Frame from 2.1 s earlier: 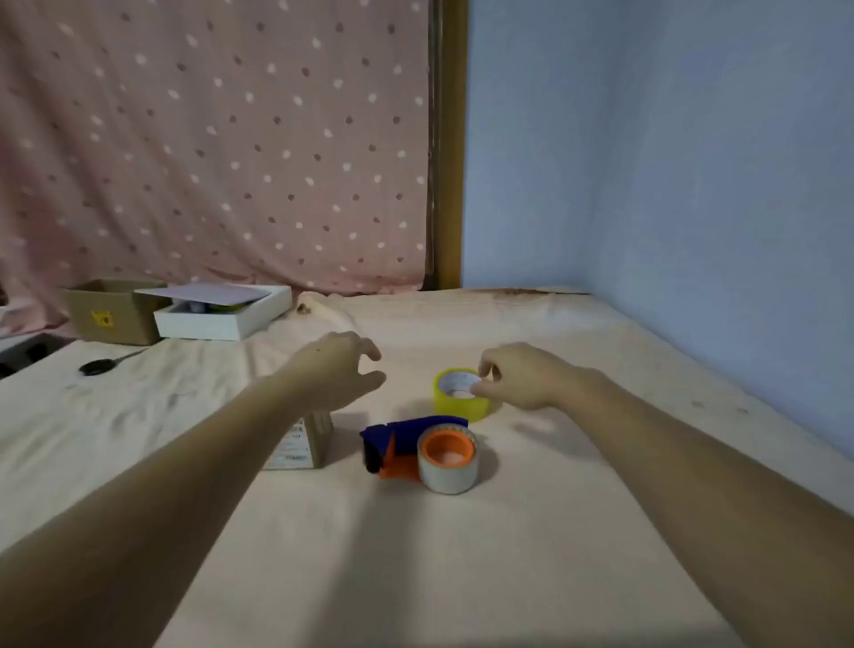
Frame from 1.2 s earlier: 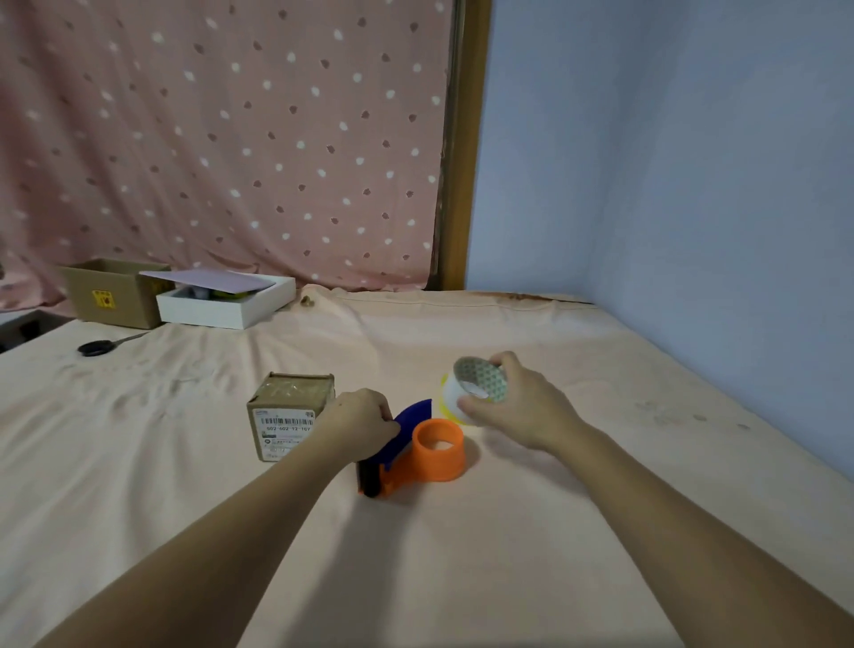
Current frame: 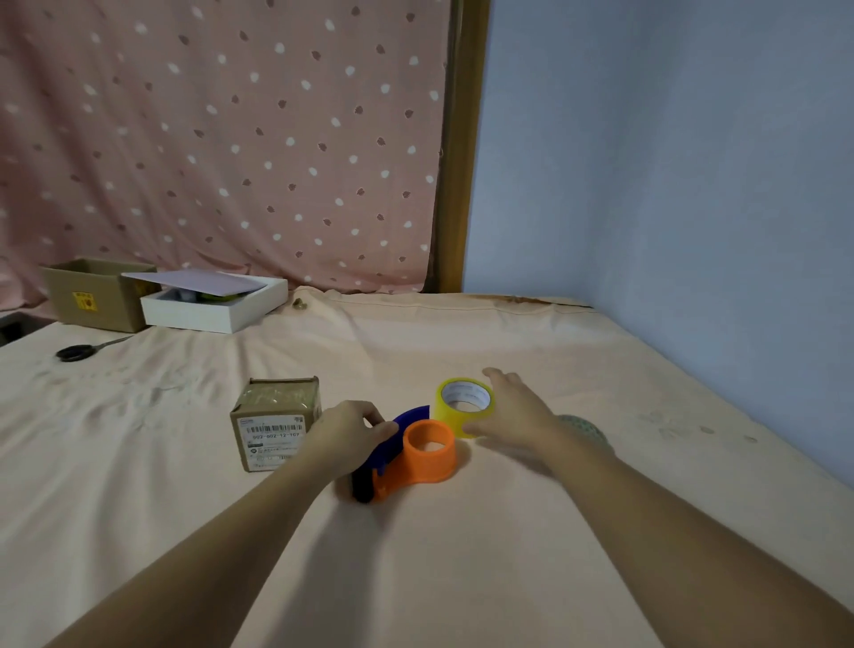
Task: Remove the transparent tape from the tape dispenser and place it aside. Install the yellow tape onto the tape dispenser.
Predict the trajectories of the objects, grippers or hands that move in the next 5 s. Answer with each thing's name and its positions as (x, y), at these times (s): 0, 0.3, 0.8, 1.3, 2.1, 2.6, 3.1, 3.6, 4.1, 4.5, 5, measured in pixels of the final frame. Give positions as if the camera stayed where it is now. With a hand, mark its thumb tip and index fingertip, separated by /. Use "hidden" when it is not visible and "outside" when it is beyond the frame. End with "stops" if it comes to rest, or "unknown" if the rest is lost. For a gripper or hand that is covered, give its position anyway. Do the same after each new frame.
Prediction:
yellow tape roll: (463, 405) (457, 399) (456, 398) (453, 379) (424, 418) (424, 435) stops
blue and orange tape dispenser: (403, 452) (399, 446) (387, 435) (400, 437) (389, 441) (391, 438) (396, 418) (397, 417) (397, 426) (395, 423) (399, 450)
left hand: (395, 420)/(382, 434) (386, 412)/(379, 423) (378, 394)/(370, 399) (385, 401)/(378, 411) (388, 400)/(383, 415) (397, 404)/(397, 406) (420, 458)/(394, 432) (412, 452)/(393, 436) (414, 459)/(388, 406) (407, 433)/(389, 402) (402, 428)/(395, 431)
right hand: (462, 431)/(484, 376) (449, 432)/(473, 384) (452, 430)/(472, 408) (455, 404)/(482, 394) (424, 445)/(449, 422) (416, 466)/(443, 421) (413, 467)/(444, 414) (418, 469)/(447, 410) (408, 464)/(446, 399) (417, 469)/(431, 397) (424, 467)/(431, 399)

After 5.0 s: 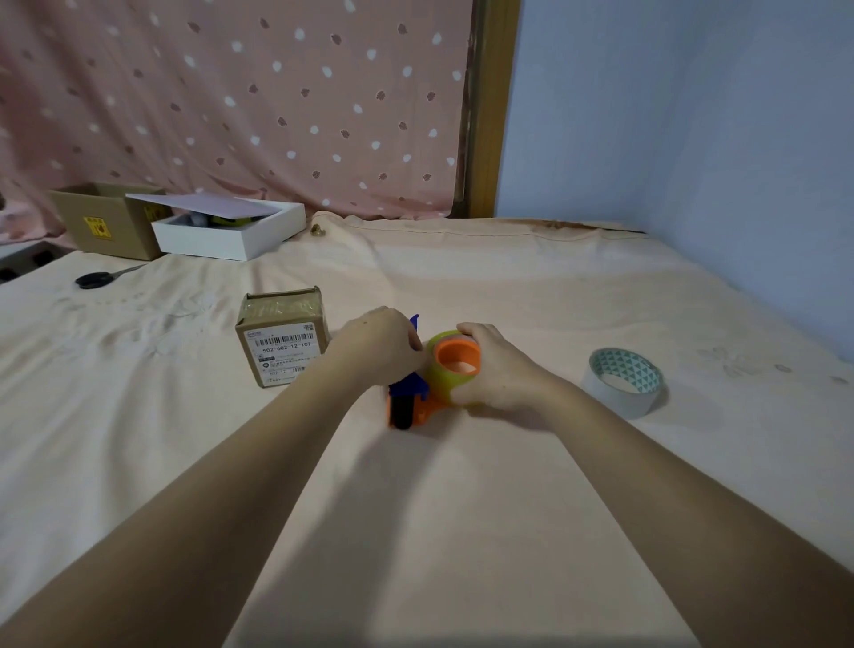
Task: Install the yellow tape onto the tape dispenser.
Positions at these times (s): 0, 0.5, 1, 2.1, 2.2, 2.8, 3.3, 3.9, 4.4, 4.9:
yellow tape roll: (454, 363) (455, 365) (465, 383) (461, 405) (461, 406) (461, 409) (462, 409) (468, 409) (466, 416) (468, 422)
blue and orange tape dispenser: (420, 382) (423, 383) (422, 389) (412, 394) (412, 397) (411, 405) (417, 398) stops
left hand: (425, 359)/(417, 362) (418, 363)/(411, 364) (420, 358)/(415, 363) (414, 384)/(411, 385) (414, 387)/(410, 385) (414, 398)/(404, 399) (407, 380)/(408, 386) (419, 372)/(403, 367) (414, 386)/(409, 391) (411, 398)/(406, 403)
right hand: (448, 401)/(457, 329) (447, 399)/(456, 326) (465, 410)/(443, 345) (415, 395)/(422, 382) (413, 397)/(419, 379) (410, 401)/(417, 380) (413, 404)/(412, 379) (441, 416)/(430, 380) (421, 407)/(424, 391) (400, 415)/(416, 407)

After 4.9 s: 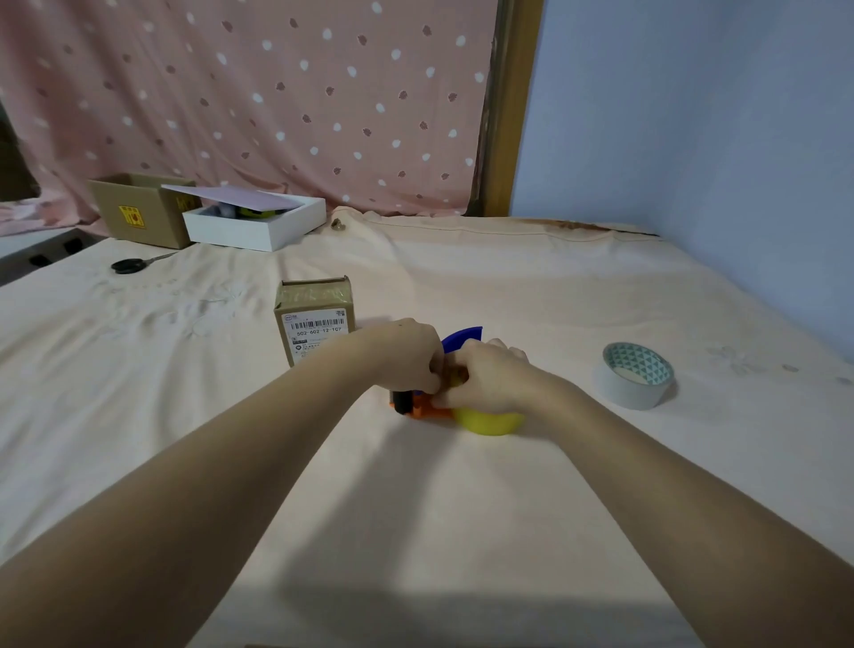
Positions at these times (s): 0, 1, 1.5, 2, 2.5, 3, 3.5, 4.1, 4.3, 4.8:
yellow tape roll: (487, 406) (482, 407) (479, 406) (478, 406) (475, 406) (474, 407) (475, 408) (475, 392) stops
blue and orange tape dispenser: (443, 377) (431, 376) (432, 367) (429, 367) (428, 366) (427, 368) (426, 372) (433, 374) stops
left hand: (435, 382)/(429, 386) (418, 403)/(420, 396) (426, 386)/(426, 393) (414, 383)/(418, 391) (404, 381)/(410, 389) (387, 378)/(392, 384) (376, 380)/(378, 387) (377, 383)/(379, 391) stops
right hand: (424, 397)/(439, 391) (431, 396)/(430, 402) (428, 390)/(428, 397) (433, 394)/(426, 391) (430, 398)/(420, 388) (434, 413)/(418, 386) (445, 421)/(434, 381) (469, 427)/(459, 337) (470, 430)/(462, 322) (460, 424)/(463, 326)

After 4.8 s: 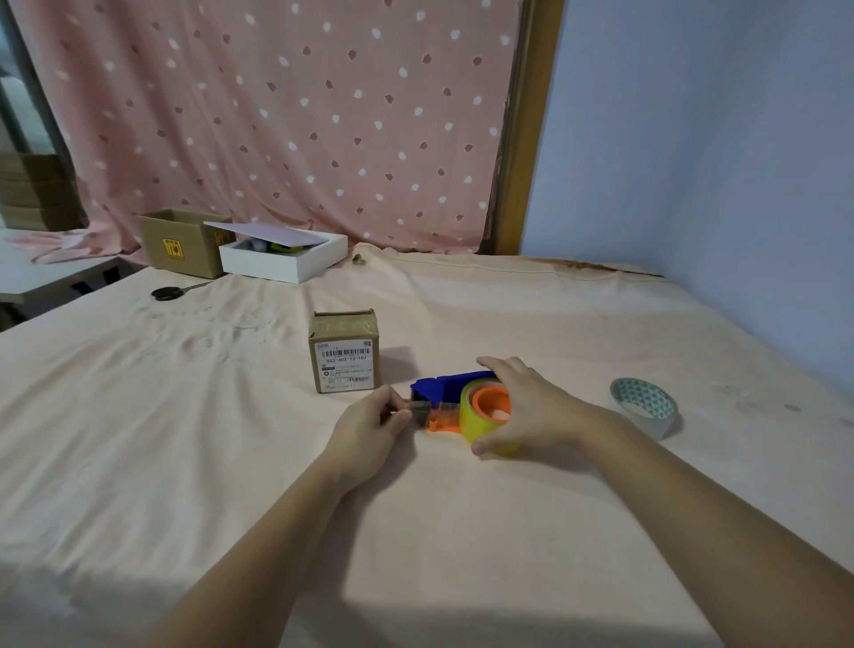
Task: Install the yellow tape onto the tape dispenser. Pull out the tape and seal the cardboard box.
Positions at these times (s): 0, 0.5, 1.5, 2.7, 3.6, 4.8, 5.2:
yellow tape roll: (491, 415) (497, 419) (502, 422) (501, 424) (539, 405) (501, 400) (519, 385)
blue and orange tape dispenser: (450, 402) (453, 408) (461, 408) (459, 411) (509, 370) (496, 350) (502, 333)
small cardboard box with white label: (344, 351) (344, 351) (344, 351) (344, 351) (382, 396) stops
left hand: (403, 411)/(402, 419) (393, 417)/(393, 423) (402, 421)/(398, 426) (332, 349)/(293, 298) (381, 424)/(347, 351) (480, 381)/(479, 389) (509, 381)/(494, 370)
right hand: (475, 450)/(478, 358) (494, 449)/(476, 376) (490, 450)/(490, 375) (514, 454)/(474, 370) (518, 434)/(534, 353) (528, 363)/(518, 340) (549, 336)/(528, 343)

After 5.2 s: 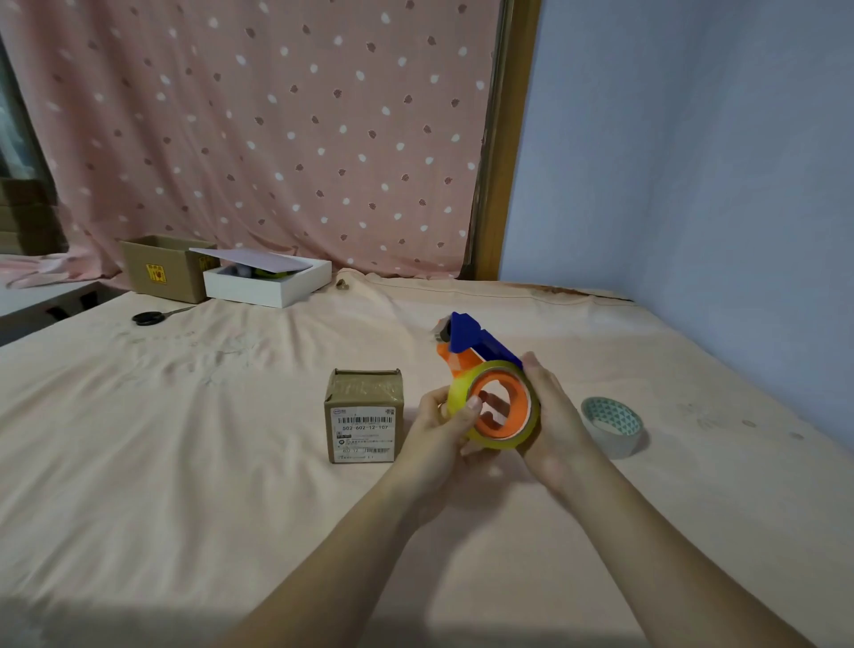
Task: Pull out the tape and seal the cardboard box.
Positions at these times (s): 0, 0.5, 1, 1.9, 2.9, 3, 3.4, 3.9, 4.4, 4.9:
yellow tape roll: (494, 405) (489, 415) (498, 389) (480, 365) (415, 349) (416, 349) (417, 348) (417, 354) (416, 353) (419, 360)
blue and orange tape dispenser: (478, 355) (478, 365) (468, 356) (448, 339) (382, 332) (382, 332) (382, 335) (380, 342) stops
left hand: (484, 401)/(471, 391) (486, 419)/(460, 393) (377, 366)/(376, 382) (372, 367)/(379, 350) (311, 369)/(313, 360) (316, 371)/(314, 365) (316, 386)/(307, 378) (320, 404)/(325, 393) (371, 414)/(332, 367) (373, 408)/(356, 365)
right hand: (521, 358)/(502, 365) (507, 359)/(464, 387) (499, 337)/(489, 342) (468, 316)/(484, 318) (383, 306)/(430, 294) (382, 306)/(426, 290) (375, 308)/(419, 292) (373, 315)/(416, 301) (364, 318)/(414, 296) (366, 326)/(420, 302)

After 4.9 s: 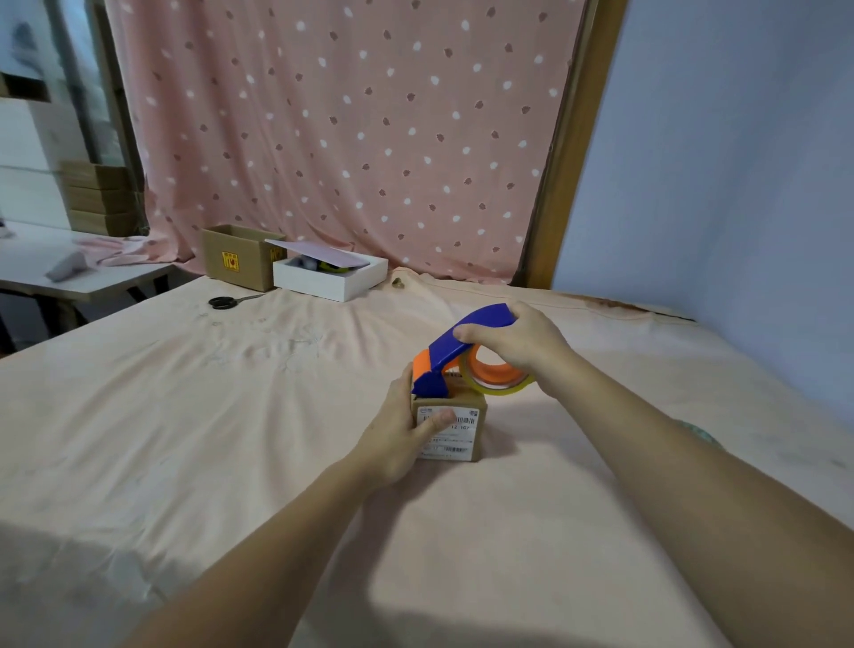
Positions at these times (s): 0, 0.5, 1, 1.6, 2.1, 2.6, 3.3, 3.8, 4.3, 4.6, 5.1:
yellow tape roll: (498, 365) (504, 365) (512, 364) (496, 348) (491, 340) (493, 345) (497, 353) (490, 356) (491, 356) (511, 350) (531, 361)
blue and orange tape dispenser: (459, 347) (462, 349) (468, 347) (456, 343) (455, 338) (453, 339) (459, 346) (453, 346) (454, 344) (473, 338) (491, 344)
left hand: (455, 408)/(437, 364) (453, 407)/(440, 362) (453, 409)/(439, 371) (453, 420)/(418, 367) (447, 417)/(414, 355) (445, 414)/(413, 355) (445, 418)/(415, 359) (449, 417)/(416, 356) (450, 417)/(398, 352) (447, 418)/(414, 364) (447, 417)/(416, 367)
right hand: (452, 327)/(499, 307) (461, 335)/(499, 312) (464, 328)/(496, 314) (441, 332)/(480, 294) (453, 328)/(500, 289) (501, 332)/(523, 310) (474, 333)/(526, 317) (443, 318)/(485, 301) (434, 334)/(472, 306) (457, 330)/(490, 309) (490, 326)/(512, 312)

